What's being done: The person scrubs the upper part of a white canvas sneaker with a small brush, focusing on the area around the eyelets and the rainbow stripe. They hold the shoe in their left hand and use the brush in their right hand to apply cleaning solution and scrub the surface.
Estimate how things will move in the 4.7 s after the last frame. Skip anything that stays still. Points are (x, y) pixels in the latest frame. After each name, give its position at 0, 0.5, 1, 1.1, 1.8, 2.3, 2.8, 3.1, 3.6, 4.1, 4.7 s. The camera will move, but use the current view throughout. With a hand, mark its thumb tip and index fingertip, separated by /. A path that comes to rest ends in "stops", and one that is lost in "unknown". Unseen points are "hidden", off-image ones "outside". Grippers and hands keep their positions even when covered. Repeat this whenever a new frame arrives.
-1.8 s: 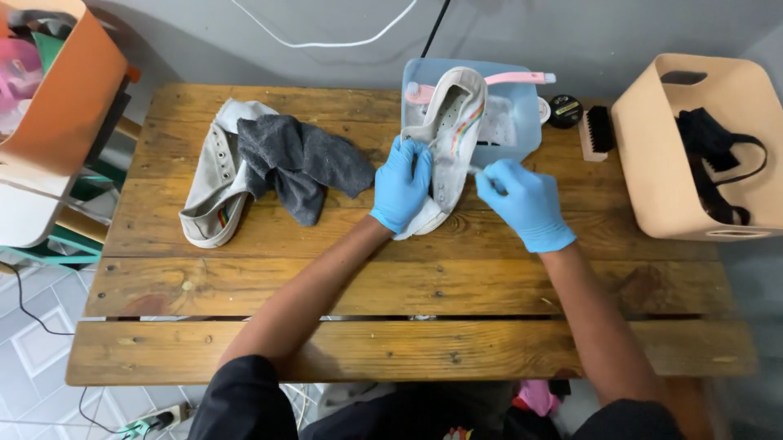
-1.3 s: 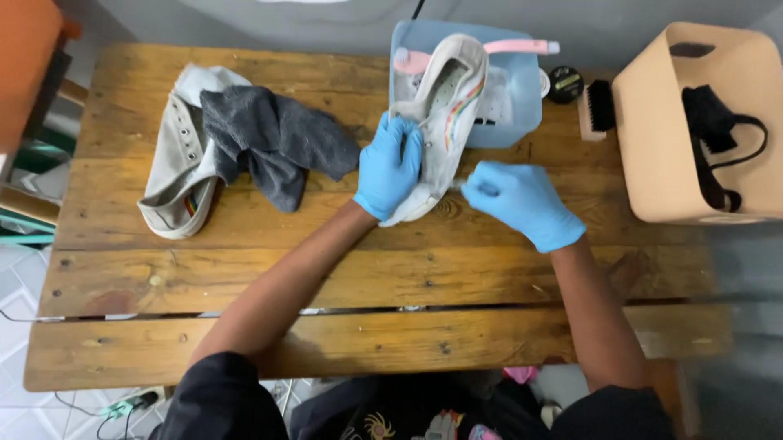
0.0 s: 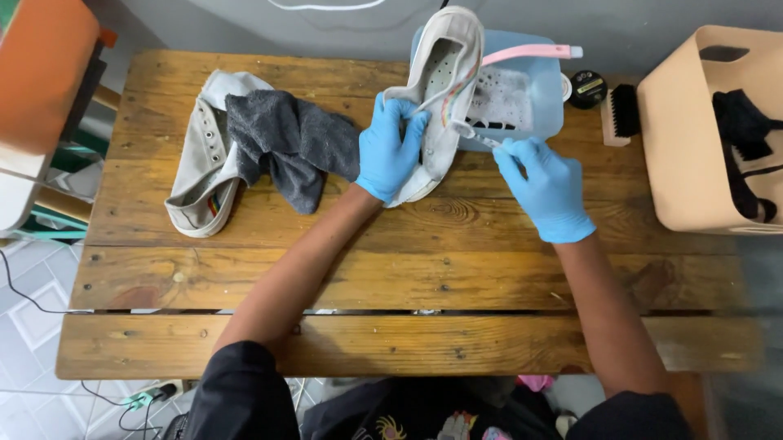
white canvas sneaker with rainbow stripe: (438, 106) (423, 104) (410, 104) (424, 92) (515, 40) (509, 31) (531, 25) (532, 36) (538, 40) (547, 31) (531, 17)
small clear-handled scrubbing brush: (487, 141) (529, 127) (499, 79) (519, 78) (566, 90) (520, 128) (588, 97) (577, 106) (564, 87) (559, 106) (577, 80)
left hand: (426, 112)/(413, 119) (408, 111)/(398, 117) (395, 105)/(389, 114) (407, 86)/(397, 95) (499, 5)/(476, 4) (495, 3)/(471, 6) outside/(487, 7) (512, 3)/(485, 4) (522, 11)/(492, 25) (528, 0)/(499, 29) outside/(481, 4)
right hand: (499, 146)/(509, 157) (525, 122)/(531, 132) (516, 85)/(513, 81) (531, 82)/(541, 76) (588, 112)/(584, 99) (544, 135)/(535, 127) (628, 97)/(602, 99) (617, 107)/(598, 113) (611, 94)/(604, 92) (601, 108)/(588, 109) (614, 86)/(612, 86)

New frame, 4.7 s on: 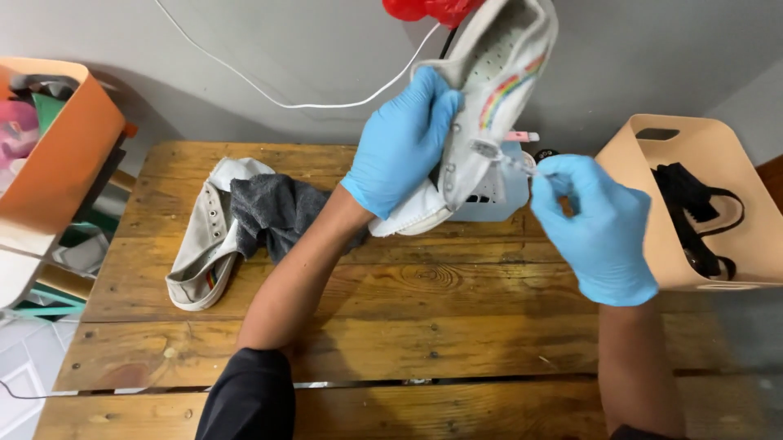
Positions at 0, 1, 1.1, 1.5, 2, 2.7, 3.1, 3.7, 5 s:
white canvas sneaker with rainbow stripe: (475, 120) (489, 138) (493, 133) (489, 120) (475, 108) (454, 107) (457, 105) (451, 106) (453, 93)
small clear-handled scrubbing brush: (519, 165) (498, 196) (540, 158) (526, 181) (540, 159) (475, 160) (497, 172) (491, 193) (476, 192)
left hand: (453, 98)/(436, 110) (471, 120)/(453, 125) (477, 116)/(458, 126) (466, 96)/(448, 109) (445, 84)/(429, 101) (425, 73)/(408, 90) (433, 79)/(414, 94) (429, 77)/(408, 94) (423, 77)/(407, 95)
right hand: (548, 170)/(546, 170) (514, 194)/(527, 205) (557, 156)/(560, 173) (533, 179)/(543, 201) (569, 162)/(577, 190) (473, 153)/(483, 173) (514, 173)/(527, 182) (510, 199)/(508, 196) (498, 198)/(494, 193)

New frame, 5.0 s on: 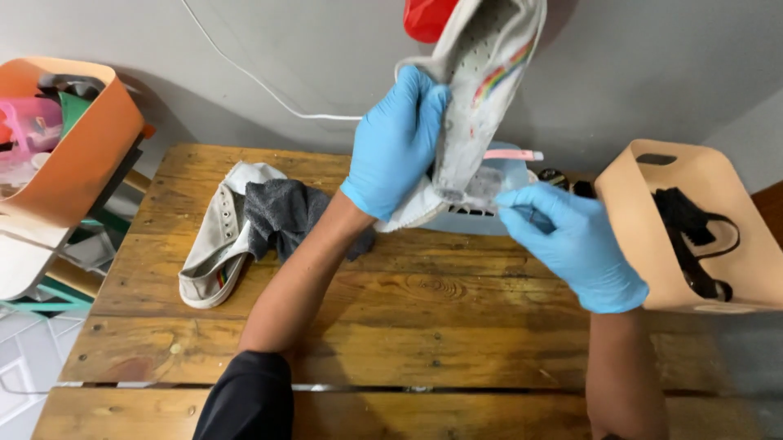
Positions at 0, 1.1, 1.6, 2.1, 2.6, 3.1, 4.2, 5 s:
white canvas sneaker with rainbow stripe: (469, 110) (495, 150) (485, 149) (495, 149) (487, 139) (474, 124) (477, 142) (481, 144)
small clear-handled scrubbing brush: (487, 204) (535, 175) (544, 156) (518, 166) (515, 177) (481, 218) (503, 199) (524, 185)
left hand: (440, 94)/(424, 110) (471, 133)/(457, 142) (464, 132)/(459, 145) (473, 144)/(459, 147) (461, 126)/(452, 131) (439, 115)/(430, 116) (448, 126)/(442, 129) (460, 126)/(451, 131)
right hand: (508, 210)/(504, 206) (552, 179)/(547, 182) (573, 168)/(568, 170) (542, 184)/(542, 179) (534, 187)/(530, 185) (506, 227)/(513, 235) (535, 203)/(527, 205) (542, 183)/(535, 188)

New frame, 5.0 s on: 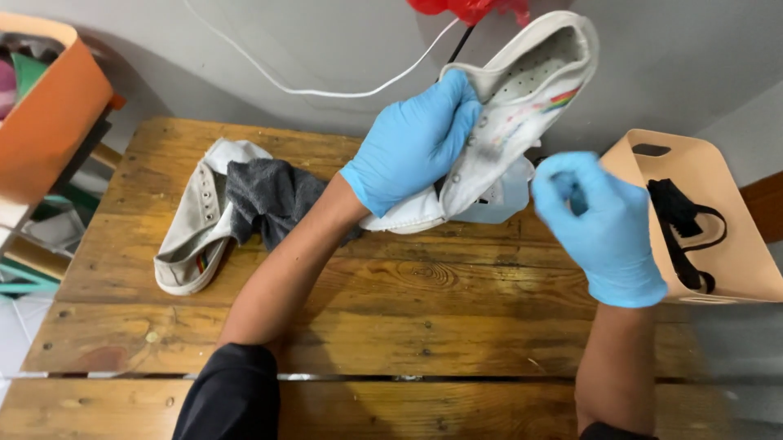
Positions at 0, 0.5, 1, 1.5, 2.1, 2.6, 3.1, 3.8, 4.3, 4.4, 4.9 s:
white canvas sneaker with rainbow stripe: (492, 128) (483, 102) (443, 103) (458, 109) (461, 135) (479, 134) (457, 110) (472, 127) (481, 121) (477, 127) (467, 138)
small clear-handled scrubbing brush: (532, 174) (514, 218) (459, 175) (488, 165) (565, 175) (519, 195) (491, 209) (484, 215) (544, 140) (515, 170) (482, 201)
left hand: (471, 108)/(461, 114) (455, 90)/(443, 87) (408, 63)/(406, 79) (432, 83)/(420, 95) (449, 111)/(432, 117) (461, 115)/(444, 117) (437, 79)/(419, 94) (453, 102)/(432, 112) (452, 103)/(436, 109) (449, 108)/(435, 110) (446, 120)/(435, 117)
right hand: (550, 173)/(543, 177) (543, 227)/(541, 224) (465, 168)/(474, 187) (482, 162)/(496, 180) (607, 185)/(603, 188) (532, 197)/(526, 204) (520, 212)/(520, 209) (511, 207)/(517, 222) (571, 157)/(573, 156) (529, 171)/(535, 198) (515, 187)/(512, 208)

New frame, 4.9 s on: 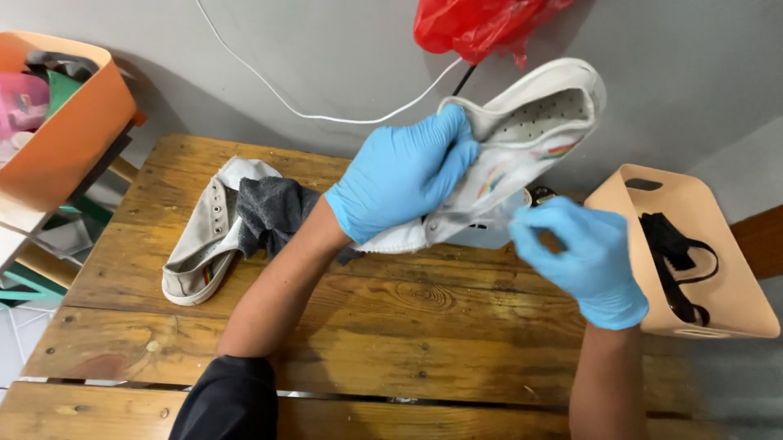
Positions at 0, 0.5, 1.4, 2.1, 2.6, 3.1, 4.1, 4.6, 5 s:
white canvas sneaker with rainbow stripe: (486, 163) (503, 157) (478, 158) (486, 149) (496, 163) (494, 151) (490, 138) (480, 138) (453, 120)
small clear-handled scrubbing brush: (495, 221) (558, 188) (534, 190) (551, 177) (510, 210) (482, 234) (532, 188) (505, 228) (468, 191)
left hand: (468, 146)/(457, 143) (477, 143)/(462, 146) (459, 135)/(441, 141) (463, 126)/(444, 134) (478, 148)/(461, 154) (473, 132)/(455, 142) (462, 117)/(447, 128) (453, 113)/(439, 124) (414, 83)/(407, 98)
right hand: (526, 209)/(524, 229) (581, 190)/(583, 208) (543, 190)/(545, 208) (578, 178)/(577, 207) (522, 204)/(529, 225) (500, 229)/(518, 238) (563, 195)/(560, 200) (524, 234)/(520, 230) (489, 191)/(485, 207)

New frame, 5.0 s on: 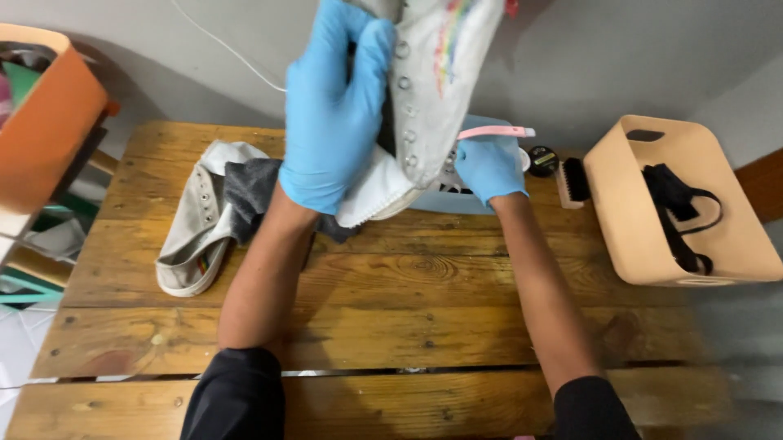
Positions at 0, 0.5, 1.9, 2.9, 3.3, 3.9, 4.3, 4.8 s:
white canvas sneaker with rainbow stripe: (427, 71) (443, 98) (455, 90) (461, 96) (455, 101) (462, 107) stops
small clear-handled scrubbing brush: (458, 154) hidden (494, 152) (487, 169) (534, 116) (555, 100) (512, 142) (512, 132)
left hand: (379, 31)/(374, 50) (410, 50)/(415, 78) (434, 72)/(416, 86) (440, 81)/(417, 89) (435, 84)/(417, 93) (435, 96)/(421, 107) (445, 85)/(426, 99) (447, 90)/(433, 103)
right hand: (480, 153)/(477, 170) (509, 160)/(510, 140) (523, 152)/(527, 156) (513, 164)/(523, 177) (562, 127)/(570, 134) (584, 107)/(590, 136) (531, 137)/(538, 156) (531, 130)/(541, 159)

